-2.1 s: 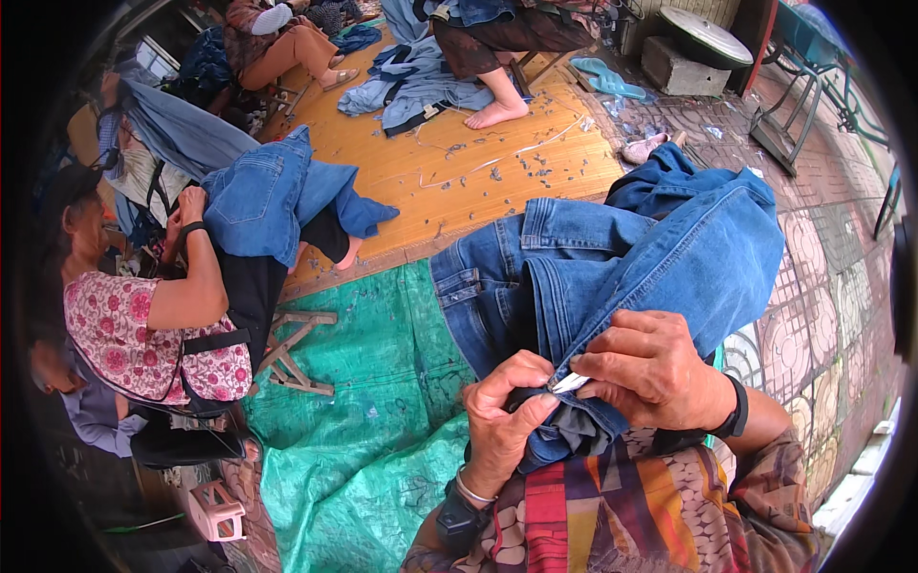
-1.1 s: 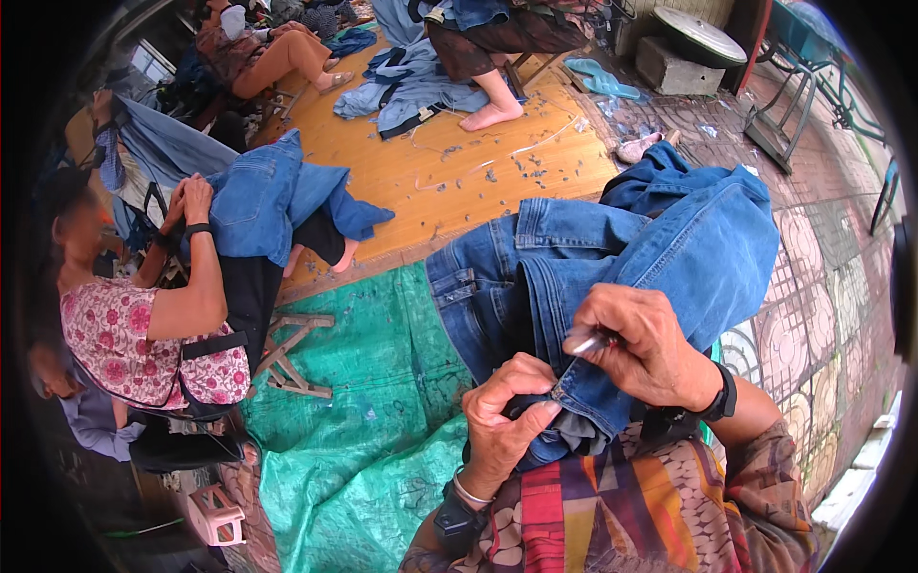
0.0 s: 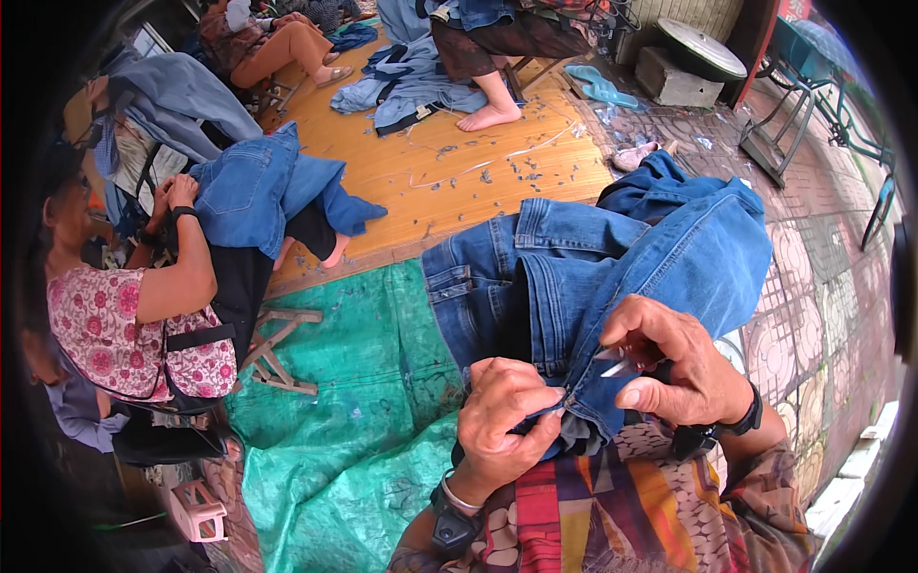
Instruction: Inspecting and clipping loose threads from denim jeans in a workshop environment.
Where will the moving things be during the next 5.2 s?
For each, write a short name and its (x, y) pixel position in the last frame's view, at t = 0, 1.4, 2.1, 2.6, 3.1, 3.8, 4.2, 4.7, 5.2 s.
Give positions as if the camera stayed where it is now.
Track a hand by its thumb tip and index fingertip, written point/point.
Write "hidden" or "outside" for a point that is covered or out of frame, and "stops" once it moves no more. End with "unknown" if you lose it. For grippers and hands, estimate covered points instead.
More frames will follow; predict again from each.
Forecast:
blue denim jeans: (610, 275) (589, 294) (574, 293) (569, 297) (571, 298) (577, 292) (574, 294) (581, 290) (582, 294)
small thread snips: (622, 360) (579, 440) (532, 427) (509, 422) (514, 423) (552, 407) (506, 438) (584, 424) (589, 404)
left hand: (558, 403)/(555, 395) (518, 413)/(529, 393) (519, 419)/(510, 392) (530, 417)/(515, 398) (529, 415)/(516, 394) (458, 412)/(481, 400) (481, 408)/(483, 417) (456, 393)/(492, 401) (470, 368)/(513, 364)
right hand: (616, 383)/(624, 360) (590, 425)/(566, 413) (550, 436)/(522, 406) (543, 420)/(513, 404) (552, 423)/(524, 411) (542, 426)/(521, 399) (526, 420)/(511, 408) (568, 450)/(577, 422) (572, 430)/(572, 404)

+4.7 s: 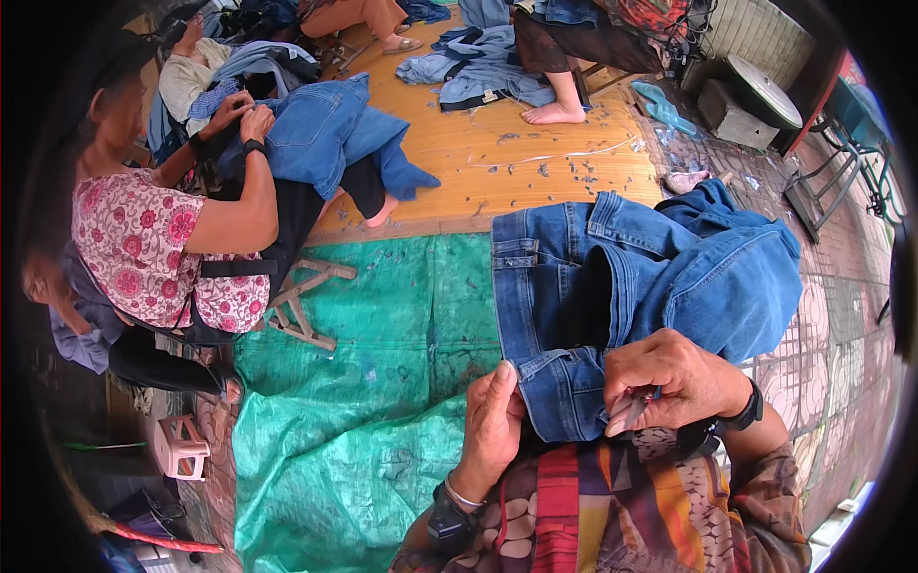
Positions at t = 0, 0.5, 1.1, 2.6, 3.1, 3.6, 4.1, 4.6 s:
small thread snips: (631, 407) (634, 390) (626, 376) (609, 393) (599, 398) (631, 362) (612, 375) (624, 351)
left hand: (504, 363)/(536, 376) (518, 342)/(559, 346) (517, 383)/(524, 341) (550, 405)/(549, 363) (548, 401)/(551, 355) (566, 394)/(561, 361) (560, 390)/(555, 354) (559, 395)/(551, 352)
right hand: (612, 430)/(624, 404) (614, 414)/(617, 388) (621, 407)/(616, 369) (611, 417)/(607, 388) (599, 394)/(584, 387) (591, 374)/(606, 364) (614, 394)/(616, 362) (625, 365)/(629, 334)

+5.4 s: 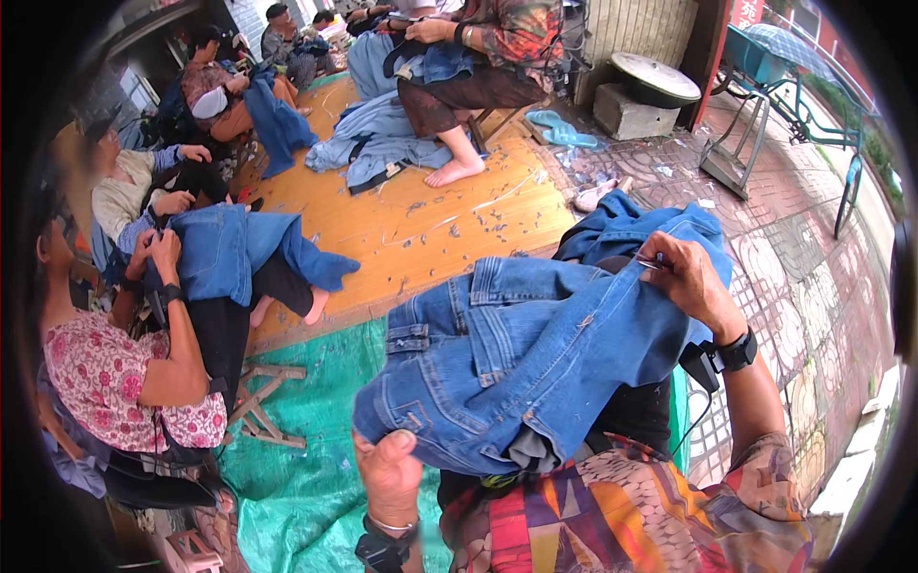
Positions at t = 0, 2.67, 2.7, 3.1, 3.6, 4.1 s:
blue denim jeans: (552, 337) (577, 343) stops
small thread snips: (653, 262) (600, 434) (603, 433) (620, 423) (567, 419) (558, 425)
left hand: (402, 439)/(387, 380) (522, 405)/(511, 402) (522, 405)/(511, 403) (525, 401)/(523, 388) (526, 405)/(521, 380) (525, 410)/(526, 379)
right hand: (649, 275)/(659, 256) (605, 431)/(599, 418) (607, 429)/(600, 416) (610, 427)/(600, 409) (585, 431)/(578, 406) (582, 424)/(573, 414)

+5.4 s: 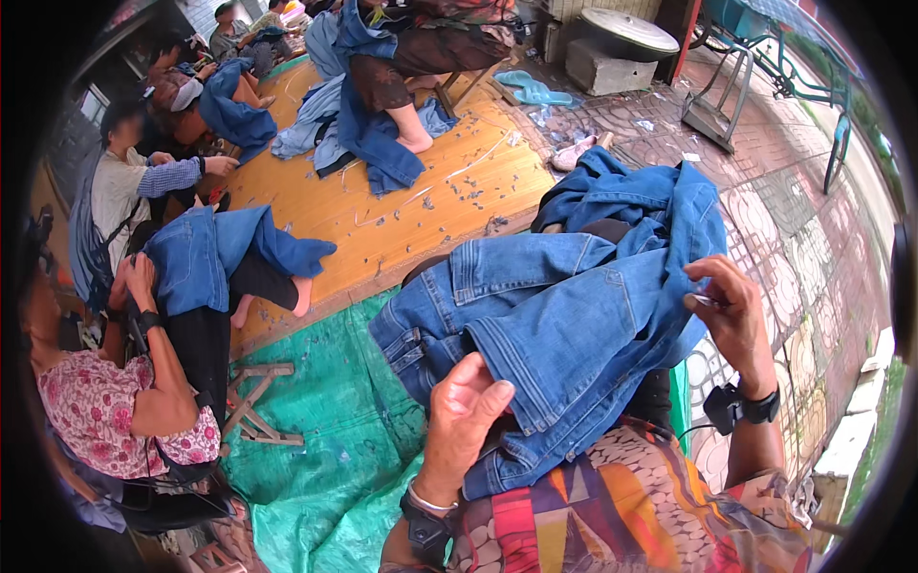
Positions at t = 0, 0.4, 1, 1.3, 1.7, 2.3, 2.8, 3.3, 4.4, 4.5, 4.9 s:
blue denim jeans: (567, 315) (560, 324) (557, 313) (555, 312) (550, 322) (560, 319) (549, 243) (486, 153) (550, 291) stops
small thread snips: (703, 292) (676, 310) (571, 404) (621, 342) (765, 272) (661, 224) (725, 133) (737, 70) (698, 237) (674, 269) (595, 380)
left hand: (515, 388)/(517, 362) (514, 390)/(519, 371) (526, 398)/(532, 381) (522, 399)/(530, 376) (411, 405)/(400, 387) (376, 363)/(375, 348) (229, 269)/(240, 238) (203, 290)/(200, 261) (443, 370)/(450, 352) (443, 371)/(450, 353) (436, 391)/(467, 368)
right hand: (697, 300)/(702, 276) (647, 321)/(651, 304) (571, 392)/(552, 387) (597, 355)/(607, 352) (744, 256)/(748, 239) (655, 232)/(659, 222) (721, 144)/(723, 130) (718, 77)/(715, 74) (665, 243)/(657, 210) (648, 274)/(637, 236) (607, 380)/(594, 369)

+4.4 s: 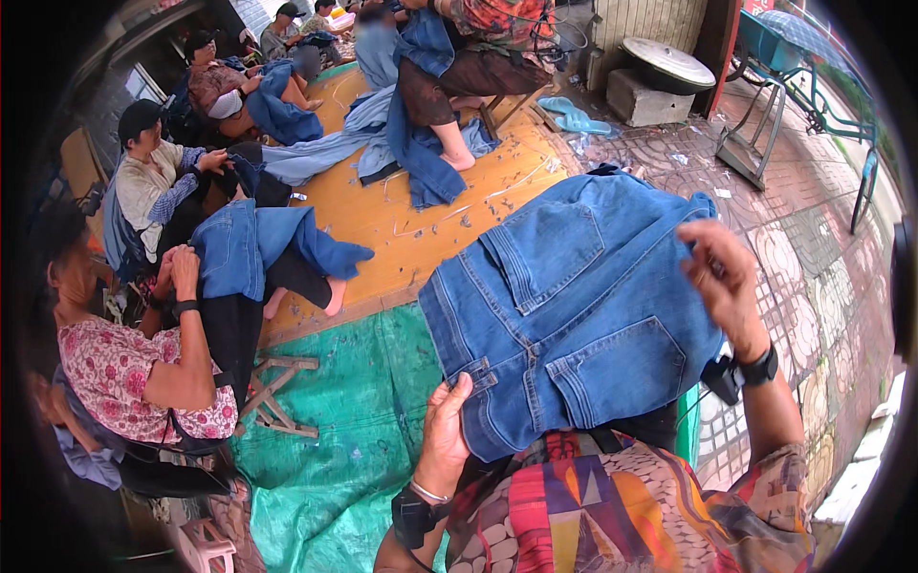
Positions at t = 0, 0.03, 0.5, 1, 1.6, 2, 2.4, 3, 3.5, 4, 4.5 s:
blue denim jeans: (574, 312) (571, 314) (575, 316) (573, 314) (569, 309) (569, 311) (569, 306) (561, 313) (553, 316) stops
small thread snips: (716, 268) (690, 297) (608, 400) (590, 390) (557, 374) (566, 377) (559, 380) (595, 395) (509, 399) (536, 374) (526, 379)
left hand: (465, 377)/(474, 361) (465, 378)/(474, 362) (457, 396)/(488, 379) (493, 407)/(514, 378) (485, 425)/(513, 382) (488, 425)/(512, 384) (491, 422)/(512, 384) (491, 421)/(488, 385) (501, 416)/(499, 404) (486, 408)/(471, 390) (495, 385)/(492, 389)
right hand: (685, 273)/(678, 240) (666, 301)/(658, 264) (619, 401)/(608, 389) (587, 405)/(578, 384) (568, 390)/(570, 368) (571, 392)/(575, 371) (556, 386)/(545, 370) (582, 409)/(565, 382) (507, 402)/(505, 392) (508, 395)/(519, 386) (534, 388)/(529, 365)

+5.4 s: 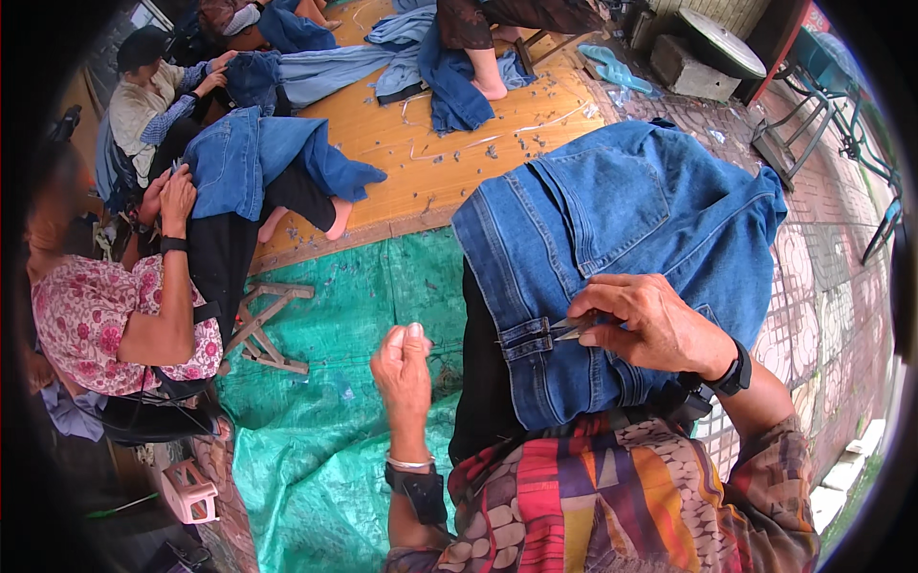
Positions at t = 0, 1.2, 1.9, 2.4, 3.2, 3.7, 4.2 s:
blue denim jeans: (617, 261) (618, 253) (617, 247) (613, 242) (604, 262) stops
small thread snips: (574, 328) (562, 321) (559, 317) (577, 297) (518, 343) (502, 340) (502, 341)
left hand: (433, 335)/(432, 344) (528, 328)/(532, 323) (528, 326)/(532, 320) (438, 324)/(435, 324) (488, 349)/(486, 347) stops
right hand: (589, 340)/(585, 322) (581, 329)/(582, 313) (579, 320)/(585, 311) (593, 309)/(596, 300) (539, 347)/(541, 332) (525, 347)/(528, 338) (526, 348)/(531, 339)

